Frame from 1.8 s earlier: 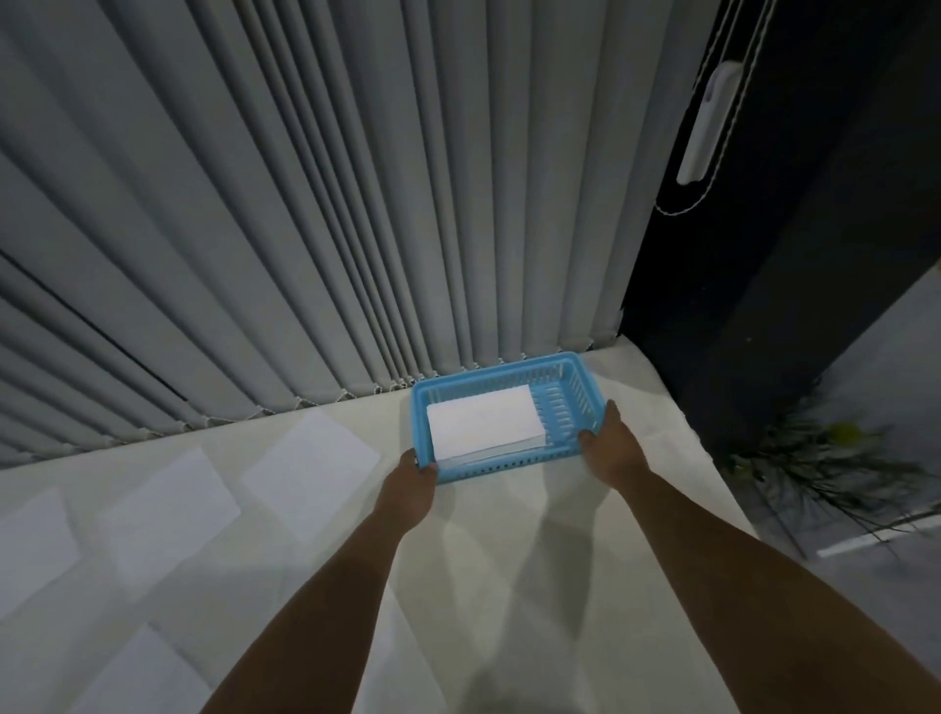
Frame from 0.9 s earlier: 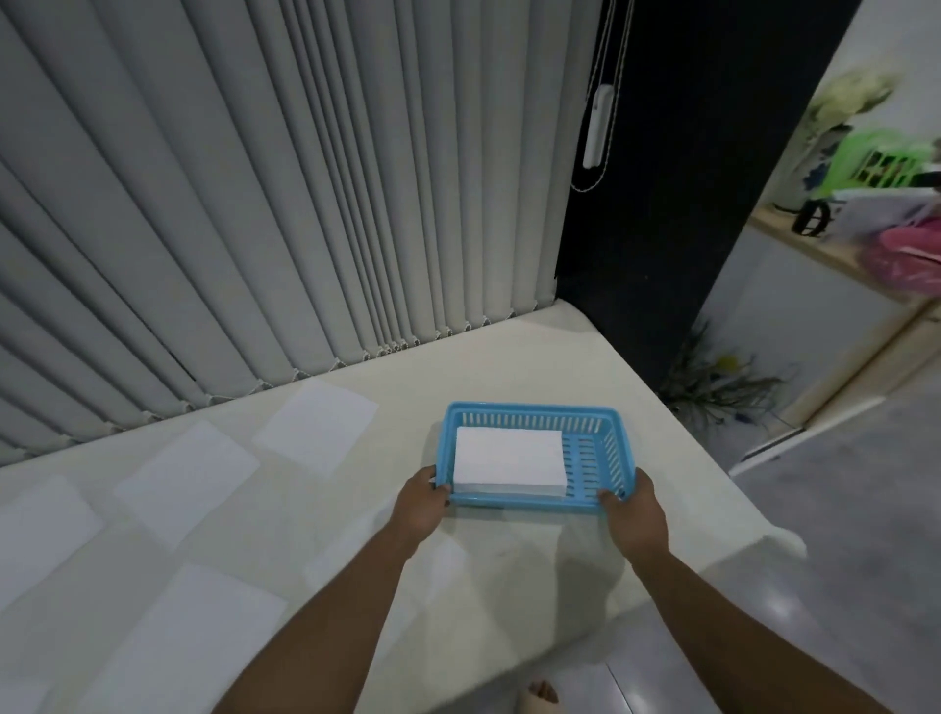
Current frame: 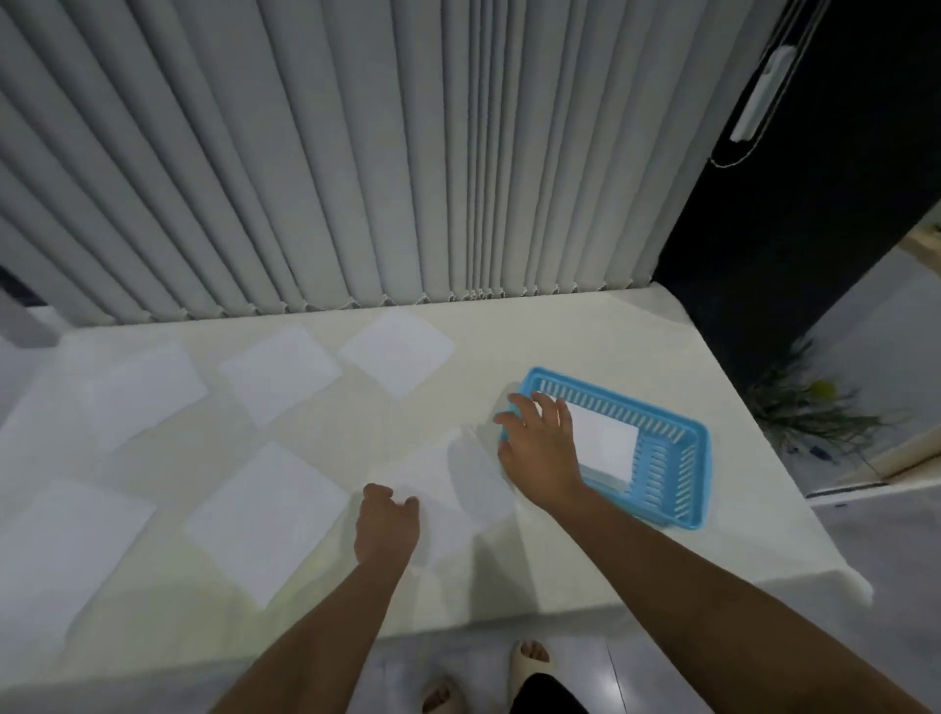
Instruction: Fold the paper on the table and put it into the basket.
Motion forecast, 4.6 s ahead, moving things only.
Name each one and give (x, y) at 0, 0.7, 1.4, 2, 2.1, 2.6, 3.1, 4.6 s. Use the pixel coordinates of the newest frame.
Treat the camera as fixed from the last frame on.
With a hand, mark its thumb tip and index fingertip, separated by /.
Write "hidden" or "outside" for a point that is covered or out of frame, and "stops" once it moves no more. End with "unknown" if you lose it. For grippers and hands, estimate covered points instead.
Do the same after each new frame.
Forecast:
white paper sheet: (440, 493) (438, 495) (407, 482) (417, 496) (416, 497) (410, 471) (408, 377) (585, 439)
left hand: (411, 498)/(390, 496) (407, 524)/(391, 517) (353, 438)/(362, 442) (374, 477)/(373, 470) (376, 475)/(372, 462) (396, 456)/(388, 453) (389, 388)/(393, 380) (496, 416)/(516, 410)
right hand: (509, 458)/(504, 433) (420, 454)/(409, 448) (409, 407)/(397, 405) (460, 463)/(441, 465) (458, 464)/(444, 467) (447, 450)/(434, 445) (411, 395)/(407, 413) (649, 453)/(649, 457)

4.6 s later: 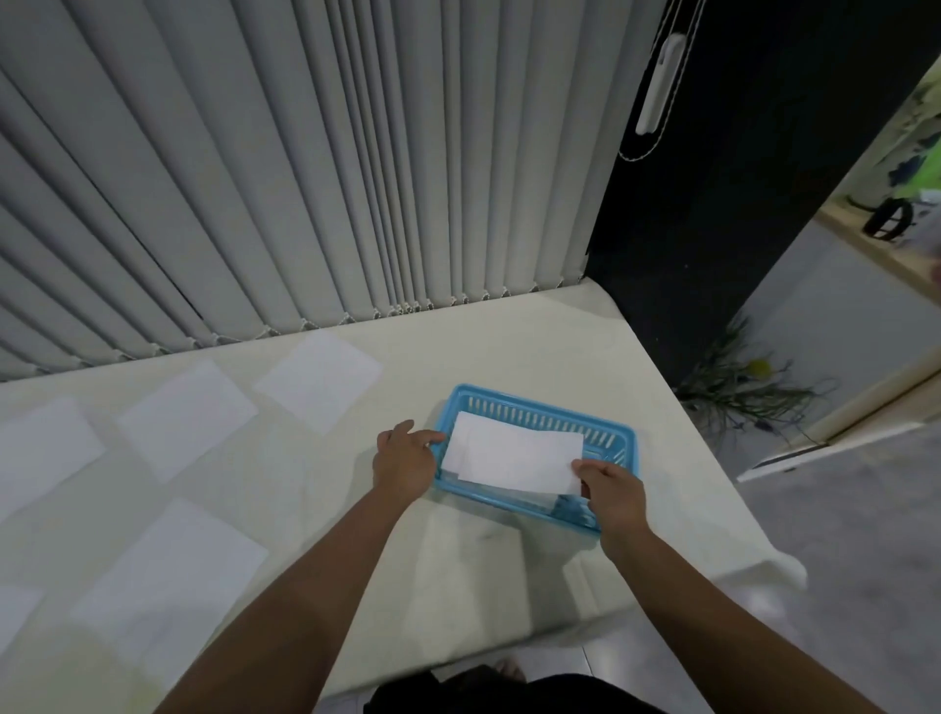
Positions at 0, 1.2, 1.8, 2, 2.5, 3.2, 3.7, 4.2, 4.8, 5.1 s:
left hand: (417, 444)/(441, 434) (428, 445)/(448, 435) (425, 439)/(444, 419) (424, 436)/(437, 406) (436, 448)/(440, 426) (396, 434)/(412, 411) (297, 402)/(296, 390) (287, 370)/(272, 359) (285, 375)/(287, 372) (285, 374)/(278, 336)
right hand: (575, 466)/(574, 472) (560, 457)/(557, 465) (562, 469)/(563, 469) (561, 474)/(560, 473) (528, 494)/(545, 456) (513, 458)/(527, 427) (386, 376)/(382, 358) (332, 355)/(329, 344) (323, 344)/(311, 324) (325, 336)/(326, 340)

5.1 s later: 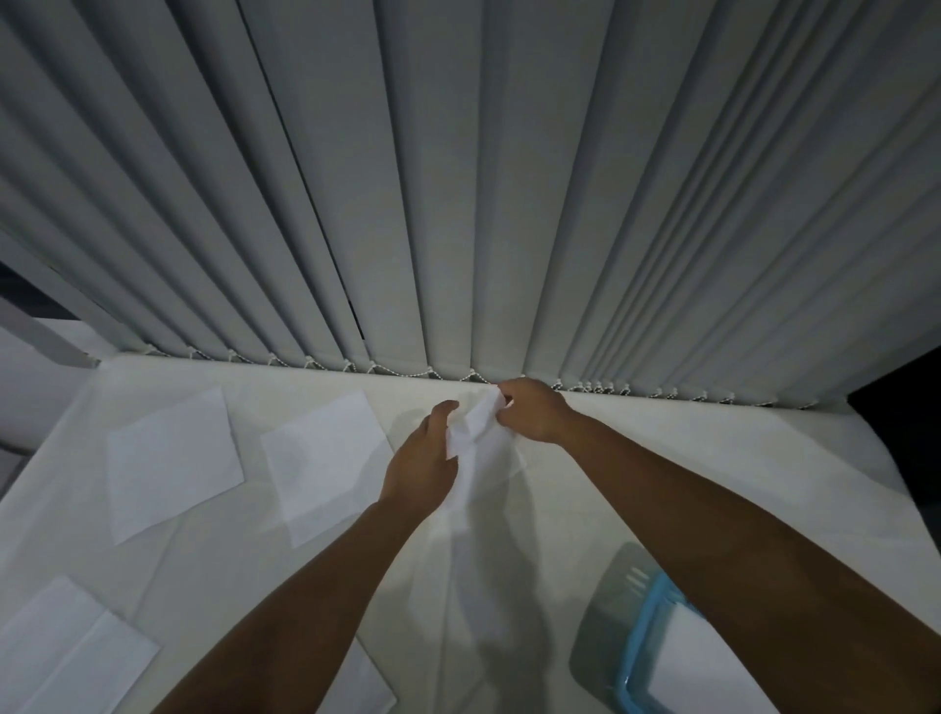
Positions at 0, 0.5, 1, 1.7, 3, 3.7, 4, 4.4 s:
white paper sheet: (479, 442) (484, 456) (488, 460) (608, 540) (777, 667) outside outside outside
left hand: (450, 457)/(453, 406) (451, 469)/(449, 446) (455, 452)/(454, 450) (618, 566)/(619, 563) (720, 643)/(723, 631) (701, 643)/(720, 665) (705, 639)/(718, 650) (696, 631)/(700, 619)
right hand: (505, 418)/(501, 417) (546, 464)/(512, 449) (545, 503)/(528, 467) (656, 593)/(642, 606) outside outside outside outside

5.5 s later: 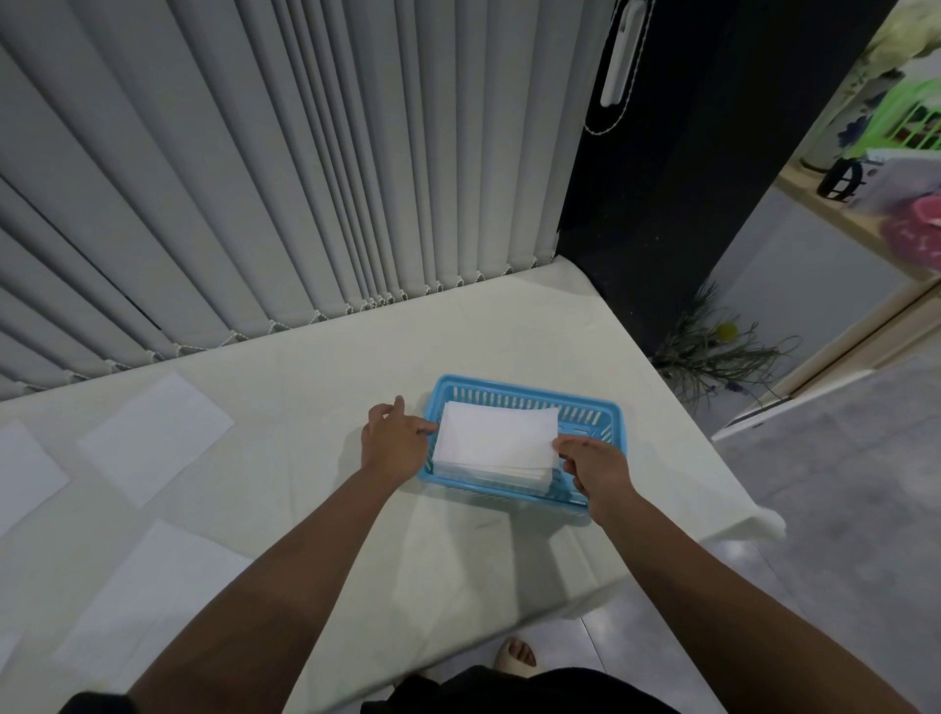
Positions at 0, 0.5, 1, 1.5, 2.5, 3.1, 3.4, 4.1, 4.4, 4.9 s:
blue plastic basket: (523, 443) (523, 443) (523, 443) (523, 443) (523, 443) (524, 443) (516, 446) (328, 463) (315, 469) (309, 478)
white paper sheet: (497, 437) (495, 439) (495, 440) (495, 439) (296, 467) stops
left hand: (411, 426)/(434, 422) (415, 430)/(434, 424) (420, 428)/(433, 422) (420, 429)/(429, 429) (488, 440)/(476, 397) (433, 407)/(416, 405) (417, 411)/(441, 425) (210, 434)/(242, 444) (205, 439)/(236, 448) (141, 512)/(140, 505)
right hand: (556, 442)/(555, 443) (553, 445)/(552, 444) (553, 446)/(552, 447) (560, 452)/(553, 462) (506, 456)/(527, 415) (592, 438)/(630, 416) (569, 445)/(599, 436) (377, 458)/(420, 446) (365, 473)/(410, 460) (266, 496)/(287, 451)

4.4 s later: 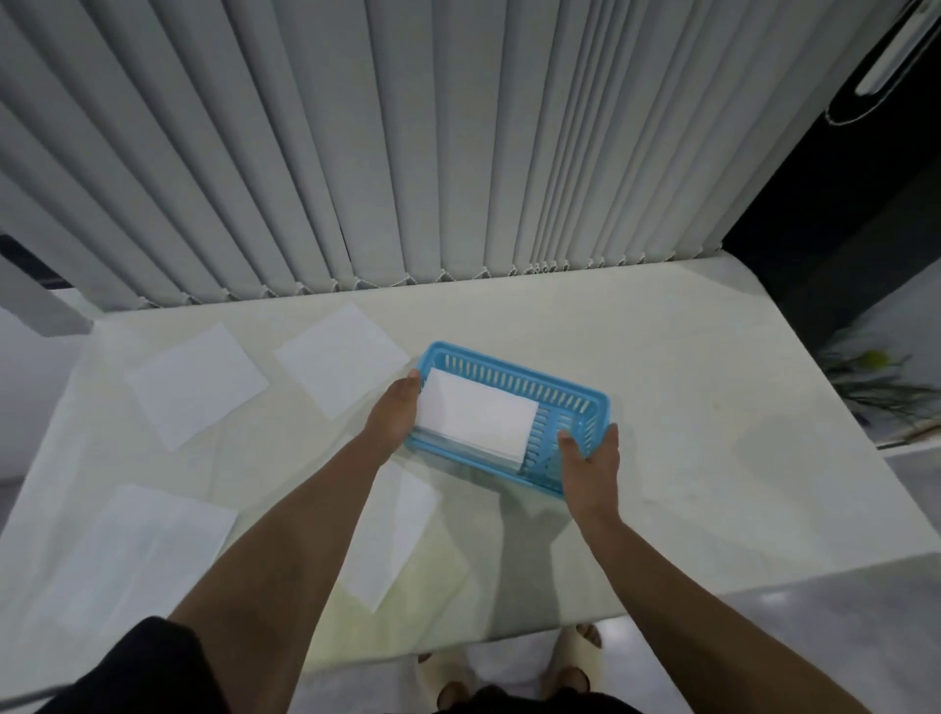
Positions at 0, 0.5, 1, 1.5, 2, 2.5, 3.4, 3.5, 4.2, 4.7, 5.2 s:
white paper sheet: (368, 523) (368, 523) (368, 523) (351, 524) (364, 537) (370, 536) (325, 435) (322, 424) (484, 408) (497, 416) (481, 412)
left hand: (415, 369)/(425, 384) (352, 424)/(343, 418) (310, 532)/(295, 505) (286, 519)/(288, 527) (343, 574)/(345, 542) (347, 521)/(329, 509) (309, 446)/(307, 447) (311, 439)/(311, 442) (393, 396)/(405, 393) (387, 400)/(413, 392) (388, 403)/(413, 389)
right hand: (560, 429)/(591, 426) (475, 432)/(493, 394) (359, 467)/(330, 450) (340, 451)/(339, 455) (403, 501)/(371, 489) (403, 543)/(386, 505) (363, 479)/(366, 519) (354, 458)/(354, 479) (516, 432)/(518, 437) (554, 438)/(549, 442) (536, 428)/(532, 429)

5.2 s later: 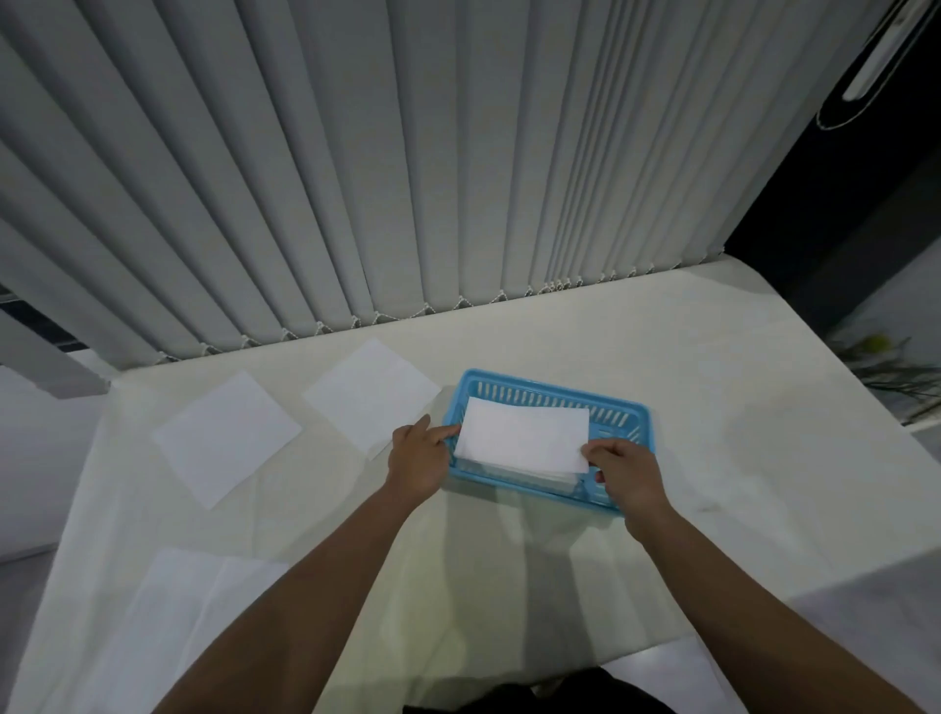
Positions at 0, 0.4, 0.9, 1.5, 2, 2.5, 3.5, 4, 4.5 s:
left hand: (431, 437)/(452, 419) (437, 435)/(455, 417) (444, 440)/(454, 418) (438, 429)/(451, 409) (510, 446)/(496, 398) (497, 455)/(466, 392) (336, 388)/(321, 373) (334, 384)/(334, 376) (362, 423)/(358, 407)
right hand: (587, 447)/(582, 448) (581, 446)/(577, 447) (584, 451)/(580, 451) (584, 449)/(588, 449) (540, 464)/(563, 422) (539, 468)/(567, 415) (375, 356)/(369, 345) (378, 350)/(372, 349) (409, 381)/(394, 383)

